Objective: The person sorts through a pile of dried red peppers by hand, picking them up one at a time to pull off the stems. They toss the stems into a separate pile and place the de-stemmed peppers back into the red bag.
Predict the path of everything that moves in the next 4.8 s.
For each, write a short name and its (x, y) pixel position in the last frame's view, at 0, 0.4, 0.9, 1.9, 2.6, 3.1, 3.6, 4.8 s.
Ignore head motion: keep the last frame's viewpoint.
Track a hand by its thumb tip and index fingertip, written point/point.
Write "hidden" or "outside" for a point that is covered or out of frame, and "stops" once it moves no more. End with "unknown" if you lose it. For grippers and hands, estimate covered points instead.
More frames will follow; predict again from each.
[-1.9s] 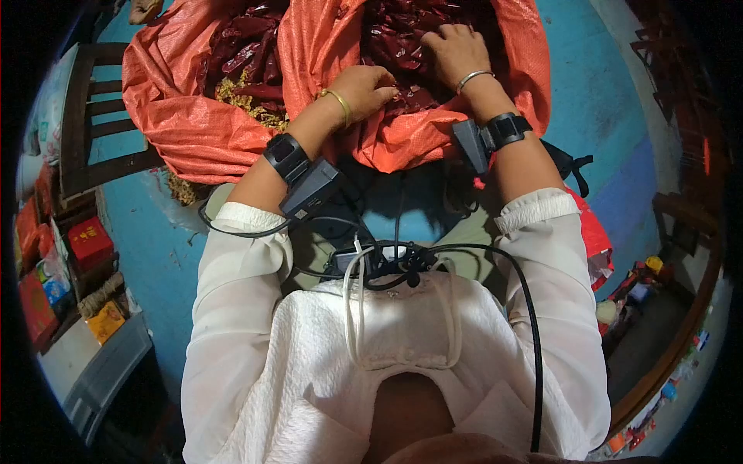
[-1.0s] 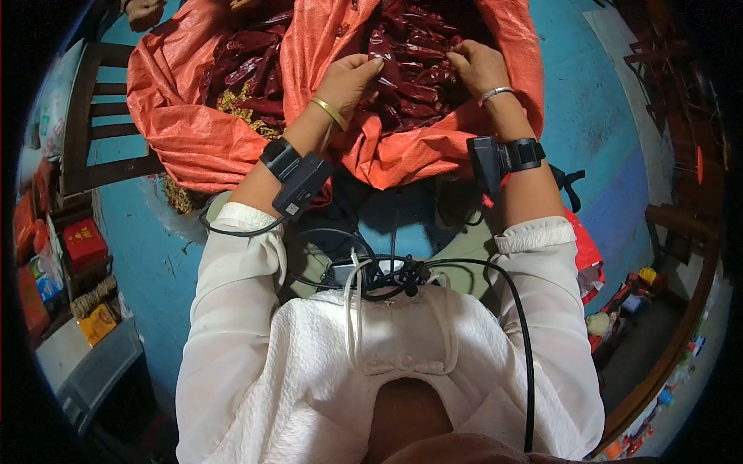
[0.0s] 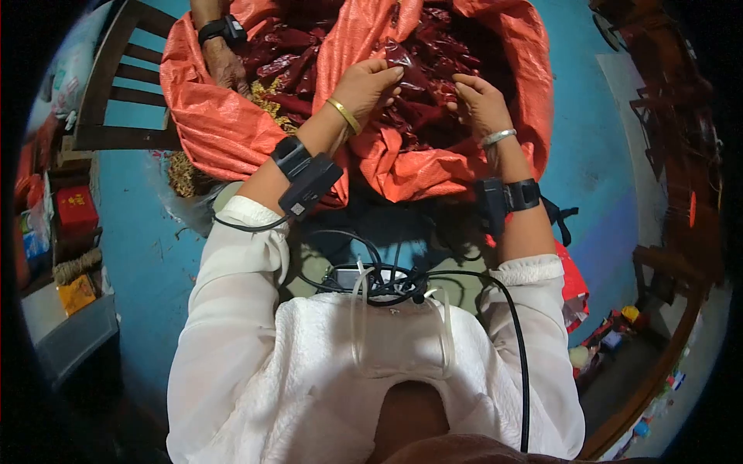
dried red pepper: (405, 65) (338, 30) hidden hidden hidden hidden hidden hidden
dried red pepper: hidden hidden hidden (352, 31) (378, 50) hidden hidden hidden
left hand: (402, 72)/(401, 77) (337, 34)/(339, 39) (321, 36)/(344, 39) (345, 33)/(345, 38) (367, 51)/(368, 55) (298, 39)/(330, 43) (394, 68)/(397, 68) (353, 42)/(358, 44)
right hand: (457, 85)/(452, 78) (453, 88)/(451, 73) (444, 85)/(438, 75) (449, 94)/(457, 88) (448, 85)/(443, 74) (435, 81)/(430, 72) (446, 103)/(443, 92) (450, 79)/(444, 76)

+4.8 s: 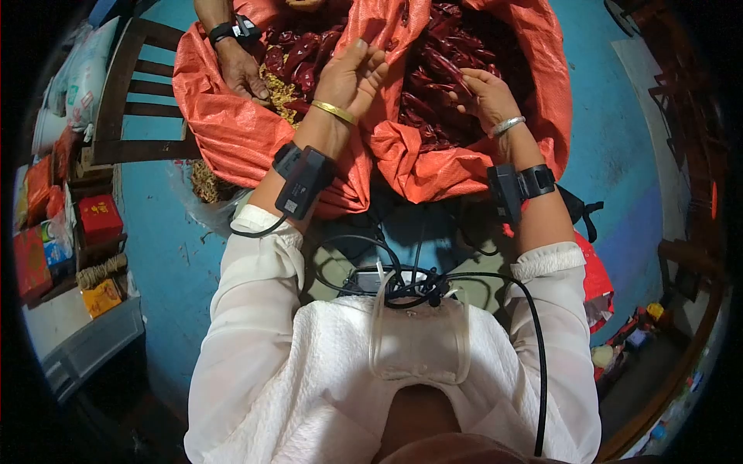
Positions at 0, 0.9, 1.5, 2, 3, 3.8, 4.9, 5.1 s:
red woven sack of peppers: (470, 93) (470, 93) (470, 93) (470, 93) (466, 75) (474, 85) (468, 88) (465, 88)
long dried red pepper: (448, 71) (425, 87) (410, 84) (385, 86) hidden hidden hidden hidden
left hand: (363, 44)/(368, 45) (415, 70)/(417, 77) (393, 65)/(398, 72) (368, 66)/(372, 75) (352, 107)/(345, 87) (389, 66)/(374, 72) (411, 91)/(413, 70) (389, 100)/(385, 85)
right hand: (464, 76)/(459, 72) (439, 83)/(431, 86) (438, 84)/(434, 76) (443, 62)/(446, 51) (388, 55)/(398, 46) (421, 42)/(434, 36) (442, 36)/(433, 40) (393, 63)/(399, 48)

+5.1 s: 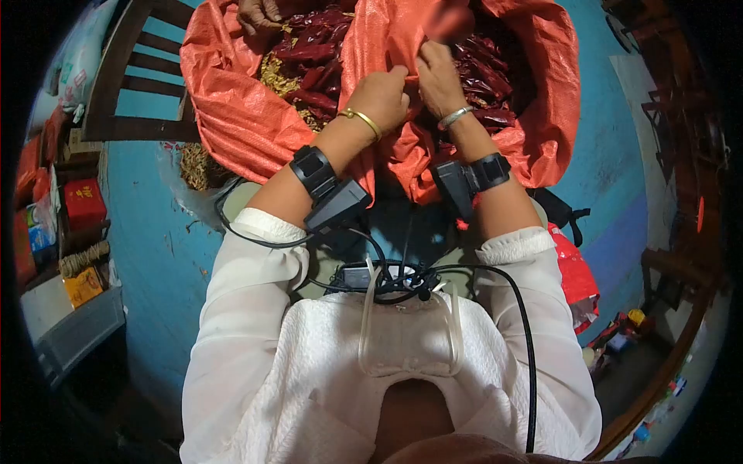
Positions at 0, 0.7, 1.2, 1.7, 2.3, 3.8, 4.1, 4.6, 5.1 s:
red woven sack of peppers: (481, 90) (469, 77) (483, 72) (480, 86) stops
red woven sack of peppers and yellow bits: (279, 88) (278, 101) (289, 99) (293, 112) stops
left hand: (404, 94)/(400, 79) (381, 155)/(378, 126) (381, 154)/(380, 129) (328, 110)/(323, 97) (306, 77)/(300, 73) (342, 127)/(351, 116) (305, 124)/(310, 108) (352, 141)/(344, 131) (306, 99)/(301, 94)
right hand: (412, 58)/(418, 45) (361, 53)/(378, 17) (393, 60)/(395, 39) (363, 74)/(351, 66) (387, 51)/(385, 42) (352, 107)/(348, 100) (374, 127)/(374, 118) (365, 113)/(364, 111) (377, 113)/(378, 109)

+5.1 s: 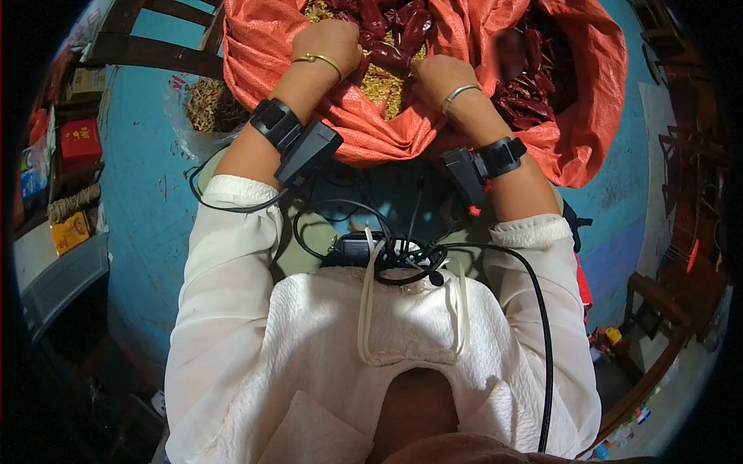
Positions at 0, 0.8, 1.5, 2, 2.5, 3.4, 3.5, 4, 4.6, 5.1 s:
wide dried red pepper: hidden hidden hidden hidden hidden hidden hidden (394, 56) (453, 15) hidden
left hand: (353, 46)/(346, 40) (365, 44)/(357, 38) (365, 36)/(351, 31) (365, 32)/(353, 28) (355, 28)/(345, 24) (363, 32)/(350, 26) (364, 32)/(351, 27) (352, 31)/(340, 27) (366, 24)/(359, 18) (385, 26)/(391, 10)
right hand: (425, 76)/(425, 73) (434, 70)/(433, 58) (423, 57)/(427, 55) (424, 48)/(429, 48) (402, 60)/(399, 50) (416, 53)/(418, 48) (409, 42)/(411, 45) (395, 46)/(405, 53) (468, 20)/(464, 25) (554, 34)/(535, 23)

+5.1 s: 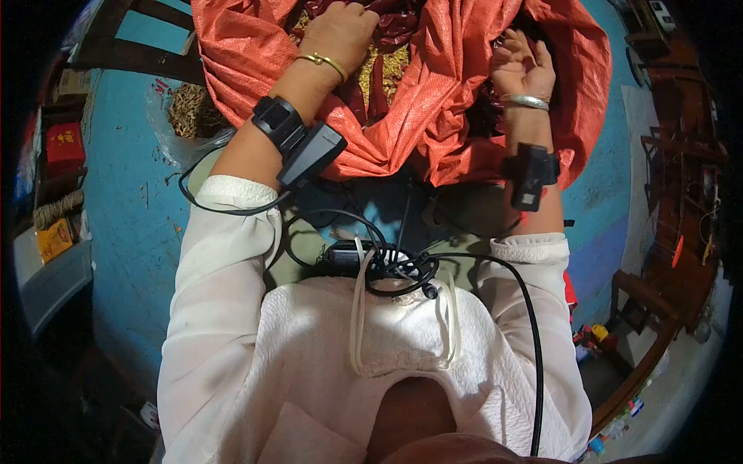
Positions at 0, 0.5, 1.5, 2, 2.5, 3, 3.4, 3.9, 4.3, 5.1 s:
left hand: (371, 32)/(377, 16) (331, 43)/(339, 31) (360, 73)/(362, 69) (359, 73)/(359, 71) (359, 72)/(357, 69) (351, 67)/(347, 58) (337, 61)/(338, 61) (358, 98)/(356, 83) (337, 44)/(329, 26) (354, 63)/(357, 59)
right hand: (540, 41)/(521, 30) (406, 57)/(409, 49) (411, 43)/(422, 24) (415, 18)/(423, 9) (381, 40)/(383, 20) (408, 58)/(412, 48) (398, 44)/(400, 38) (384, 101)/(398, 91) (402, 62)/(410, 58) (406, 33)/(405, 24)

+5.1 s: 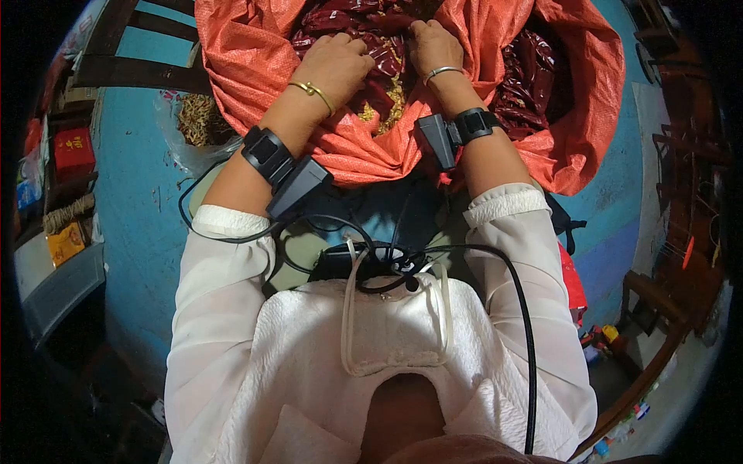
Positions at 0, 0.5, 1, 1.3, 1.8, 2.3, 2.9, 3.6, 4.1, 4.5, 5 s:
dried red pepper: hidden (378, 50) (400, 48) hidden hidden hidden hidden hidden hidden hidden hidden
small pepper stem: hidden hidden hidden hidden hidden hidden hidden hidden (408, 41) (406, 46) (377, 33)
left hand: (361, 71)/(364, 67) (345, 55)/(344, 44) (378, 35)/(369, 22) (380, 36)/(373, 24) (423, 76)/(425, 59) (372, 47)/(376, 26) (361, 71)/(373, 58) (363, 75)/(371, 59) (381, 62)/(384, 47) (403, 56)/(401, 43) (375, 32)/(380, 40)
right hand: (414, 38)/(412, 28) (393, 41)/(401, 35) (413, 54)/(416, 43) (498, 32)/(493, 30) (563, 60)/(541, 51) (426, 49)/(424, 37) (405, 46)/(412, 30) (402, 45)/(408, 41) (411, 41)/(415, 49) (410, 47)/(412, 56) (416, 54)/(426, 53)

